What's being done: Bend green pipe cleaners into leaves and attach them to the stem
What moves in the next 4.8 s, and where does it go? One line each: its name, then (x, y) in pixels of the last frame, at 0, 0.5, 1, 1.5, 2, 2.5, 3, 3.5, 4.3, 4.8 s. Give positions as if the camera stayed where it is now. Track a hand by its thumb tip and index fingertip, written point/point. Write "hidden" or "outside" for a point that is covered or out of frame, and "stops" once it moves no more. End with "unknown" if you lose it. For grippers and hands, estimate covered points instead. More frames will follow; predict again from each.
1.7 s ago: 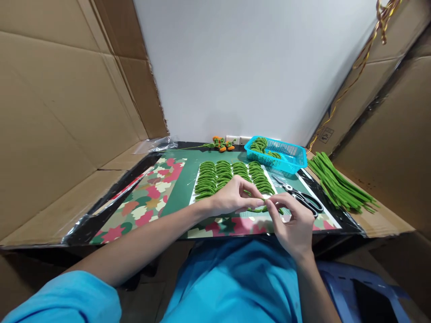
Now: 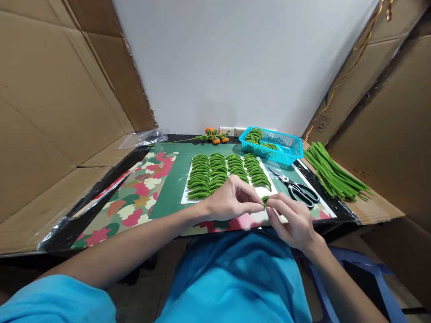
green pipe cleaner leaf: (265, 206) (265, 199) (267, 214) (269, 199) (266, 198) (266, 191) (264, 197) (266, 195) (270, 189) (266, 187)
left hand: (266, 211)/(264, 212) (262, 205)/(266, 210) (270, 219)/(268, 220) (265, 205)/(269, 211) (268, 203)/(266, 207) (269, 194)/(262, 196) (271, 201)/(261, 205) (268, 197)/(262, 202) (264, 197)/(264, 200) (262, 194)/(261, 196)
right hand: (269, 209)/(266, 214) (266, 197)/(273, 217) (271, 217)/(267, 222) (269, 199)/(272, 217) (269, 198)/(268, 209) (271, 193)/(270, 204) (268, 194)/(266, 204) (271, 193)/(270, 205) (272, 193)/(271, 195) (270, 192)/(259, 193)

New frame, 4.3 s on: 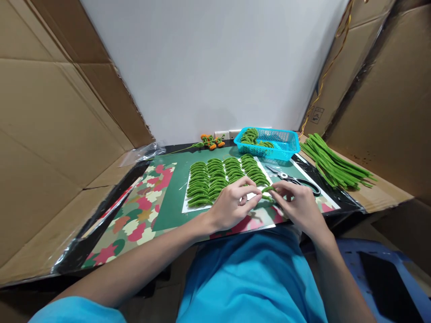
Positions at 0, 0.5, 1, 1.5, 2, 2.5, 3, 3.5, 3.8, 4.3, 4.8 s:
green pipe cleaner leaf: (267, 189) (262, 188) (260, 184) (256, 186) (257, 189) (260, 188) (260, 191) (261, 192) (266, 194) (265, 194) (267, 197)
left hand: (262, 198)/(262, 200) (259, 195)/(258, 197) (257, 192)/(256, 197) (256, 189)/(251, 195) (257, 192)/(249, 201) (259, 193)/(258, 192) (259, 191)/(260, 187) (261, 190)/(258, 192) (262, 195)/(262, 194) (263, 194)/(260, 192) (260, 199)/(264, 197)
right hand: (270, 192)/(270, 194) (266, 192)/(257, 194) (267, 190)/(261, 177) (264, 192)/(259, 186) (259, 194)/(258, 193) (263, 193)/(261, 189) (264, 194)/(262, 194) (260, 197)/(259, 189) (265, 196)/(260, 193) (267, 197)/(260, 192) (269, 198)/(263, 196)

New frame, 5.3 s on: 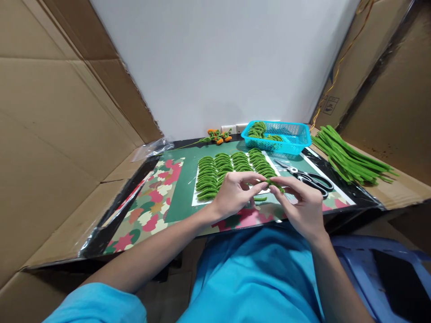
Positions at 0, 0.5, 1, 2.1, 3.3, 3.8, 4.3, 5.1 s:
left hand: (271, 186)/(268, 184) (268, 186)/(267, 184) (257, 177)/(264, 176) (245, 165)/(252, 166) (185, 147)/(189, 148) (190, 154)/(187, 147) (191, 155)/(190, 150) (191, 157)/(190, 151)
right hand: (272, 188)/(269, 182) (269, 187)/(265, 184) (275, 184)/(272, 186) (271, 184)/(269, 181) (266, 189)/(263, 192) (264, 190)/(260, 192) (263, 192)/(260, 193) (265, 194)/(263, 198)

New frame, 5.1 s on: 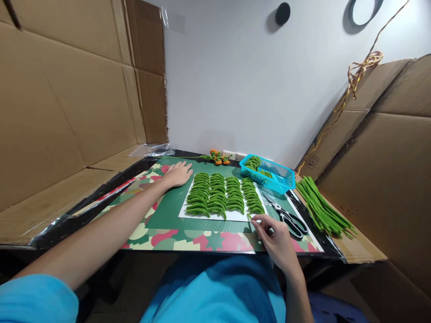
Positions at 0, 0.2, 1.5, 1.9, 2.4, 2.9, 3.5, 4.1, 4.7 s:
right hand: (254, 222)/(251, 226) (254, 221)/(251, 224) (254, 221)/(252, 227) (254, 221)/(252, 227) (254, 221)/(252, 227) (254, 221)/(252, 226) (254, 220)/(251, 226) (254, 219)/(251, 226) (261, 220)/(257, 210)

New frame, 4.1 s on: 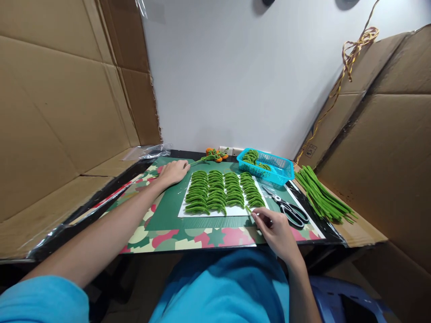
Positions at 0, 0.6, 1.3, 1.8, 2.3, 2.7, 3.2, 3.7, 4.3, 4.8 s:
short green pipe cleaner piece: (249, 212) (252, 211) (265, 210) (258, 199) (257, 204) (257, 203) (254, 206) (250, 207) (254, 211) (251, 214)
left hand: (189, 165)/(187, 170) (187, 168)/(189, 162) (263, 200)/(262, 199) (257, 192)/(253, 194) (253, 197)/(250, 203) (257, 199)/(252, 203) (257, 200)/(256, 208) (254, 202)/(260, 210) (259, 208)/(251, 221) (257, 217)/(249, 230)
right hand: (253, 214)/(251, 220) (261, 213)/(255, 204) (275, 209)/(274, 206) (264, 209)/(261, 206) (265, 208)/(262, 213) (265, 206)/(262, 211) (255, 214)/(253, 210) (254, 219)/(247, 209) (257, 215)/(258, 209) (251, 224)/(252, 207)

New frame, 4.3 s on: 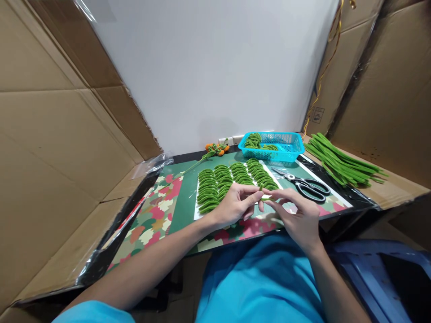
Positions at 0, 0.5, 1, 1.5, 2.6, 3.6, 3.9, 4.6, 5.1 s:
short green pipe cleaner piece: (265, 198) (263, 202) (273, 206) (268, 204) (270, 203) (272, 200) (267, 199) stops
left hand: (269, 195)/(264, 209) (269, 204)/(265, 218) (270, 205)/(268, 210) (269, 203)/(262, 216) (270, 202)/(264, 212) (272, 203)/(265, 207) (268, 202)/(265, 204) (268, 200)/(262, 203) (261, 209)/(262, 214)
right hand: (269, 201)/(268, 195) (265, 212)/(261, 195) (270, 206)/(270, 201) (270, 206)/(270, 203) (273, 205)/(272, 201) (273, 202)/(272, 204) (269, 202)/(266, 203) (277, 204)/(266, 200) (267, 200)/(268, 209)

